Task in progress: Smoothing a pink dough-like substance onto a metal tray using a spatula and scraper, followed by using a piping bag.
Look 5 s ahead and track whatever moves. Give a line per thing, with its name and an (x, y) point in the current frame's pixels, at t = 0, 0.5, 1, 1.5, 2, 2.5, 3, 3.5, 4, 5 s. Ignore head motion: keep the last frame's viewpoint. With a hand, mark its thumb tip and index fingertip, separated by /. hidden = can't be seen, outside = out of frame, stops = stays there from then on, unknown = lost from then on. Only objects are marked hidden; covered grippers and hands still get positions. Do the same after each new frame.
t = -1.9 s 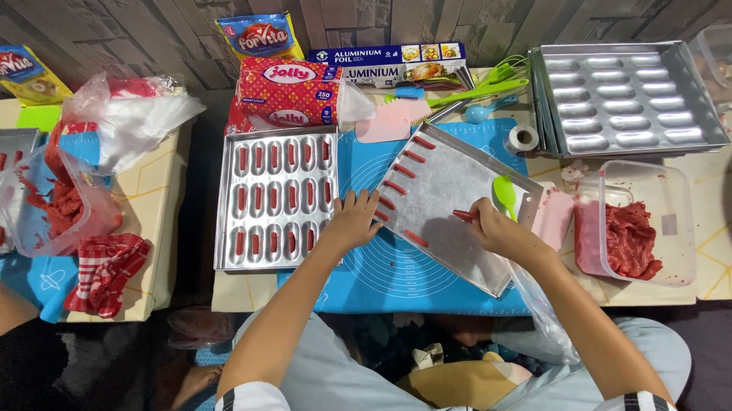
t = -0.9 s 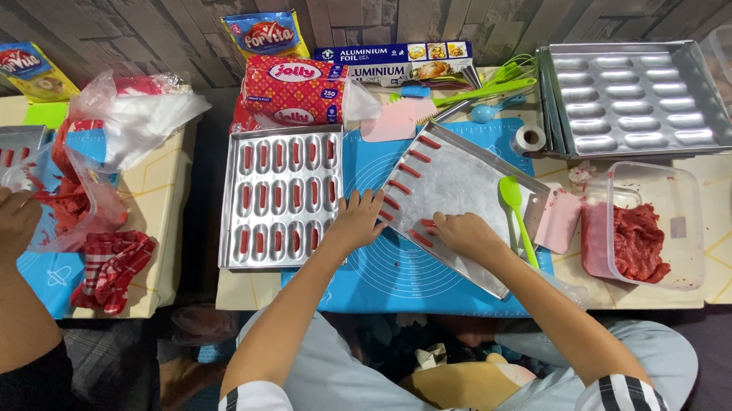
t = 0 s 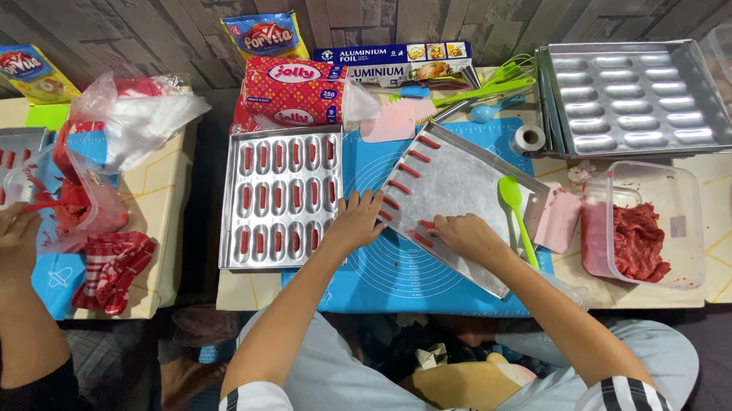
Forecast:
clear piping bag with red dough: (549, 282) (550, 283) (552, 283) (555, 284) (560, 286) (454, 241) (533, 283) (437, 209) stops
right hand: (434, 232)/(438, 229) (434, 233)/(441, 233) (438, 235)/(443, 236) (441, 236)/(442, 236) (447, 238)/(444, 237) (446, 238)/(449, 241) (458, 212)/(465, 209) (437, 218)/(449, 216) (436, 219)/(448, 216) (447, 221)/(450, 218)

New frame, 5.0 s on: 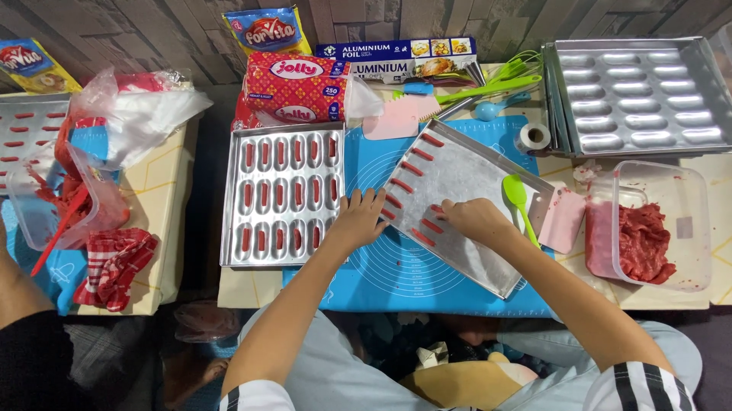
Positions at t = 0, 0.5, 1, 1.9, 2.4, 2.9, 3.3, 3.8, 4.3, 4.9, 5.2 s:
clear piping bag with red dough: (439, 209) (443, 211) (449, 216) (557, 283) (591, 278) (550, 306) (529, 308) (414, 310) (397, 301) (386, 294) (390, 296)
green silicone spoon spatula: (523, 212) (523, 212) (523, 212) (523, 212) (523, 212) (523, 212) (523, 212) (523, 212) (532, 216) (497, 184) (450, 162)
flat metal baking tray: (465, 205) (465, 205) (465, 205) (465, 205) (465, 205) (465, 205) (465, 205) (465, 205) (465, 205) (444, 206) (444, 206)
left hand: (388, 222)/(382, 192) (388, 222)/(382, 192) (388, 222)/(383, 192) (392, 217)/(388, 187) (482, 298)/(466, 260) (566, 345)/(538, 300) (541, 311)/(544, 313) (415, 264)/(415, 248) (419, 251)/(419, 250) (373, 234)/(365, 223) (378, 240)/(367, 222)
right hand: (450, 220)/(453, 217) (456, 219)/(455, 217) (459, 222)/(457, 219) (476, 218)/(474, 215) (563, 216)/(563, 225) (590, 256)/(568, 262) (592, 256)/(559, 256) (543, 264)/(551, 243) (566, 244)/(560, 235) (531, 157)/(514, 165) (478, 119)/(467, 135)

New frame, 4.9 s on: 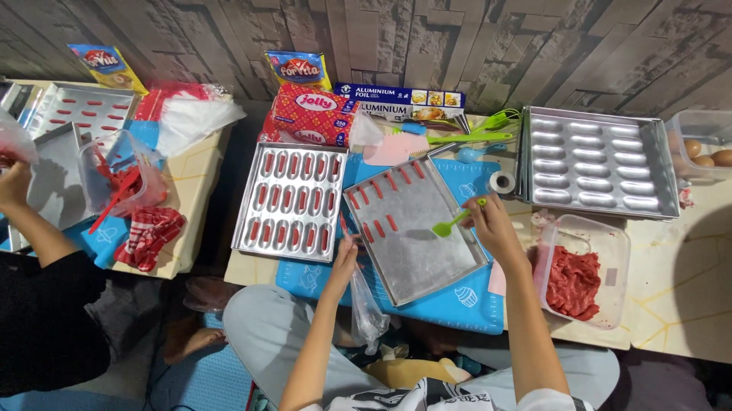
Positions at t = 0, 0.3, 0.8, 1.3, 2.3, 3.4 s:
green silicone spoon spatula: (460, 218) (429, 194) (435, 208) (415, 194) (399, 202) (419, 214)
right hand: (476, 203)/(464, 207) (446, 167)/(438, 177) (468, 190)/(456, 195) (426, 176)/(422, 185) (397, 195)/(398, 196) (440, 200)/(433, 206)

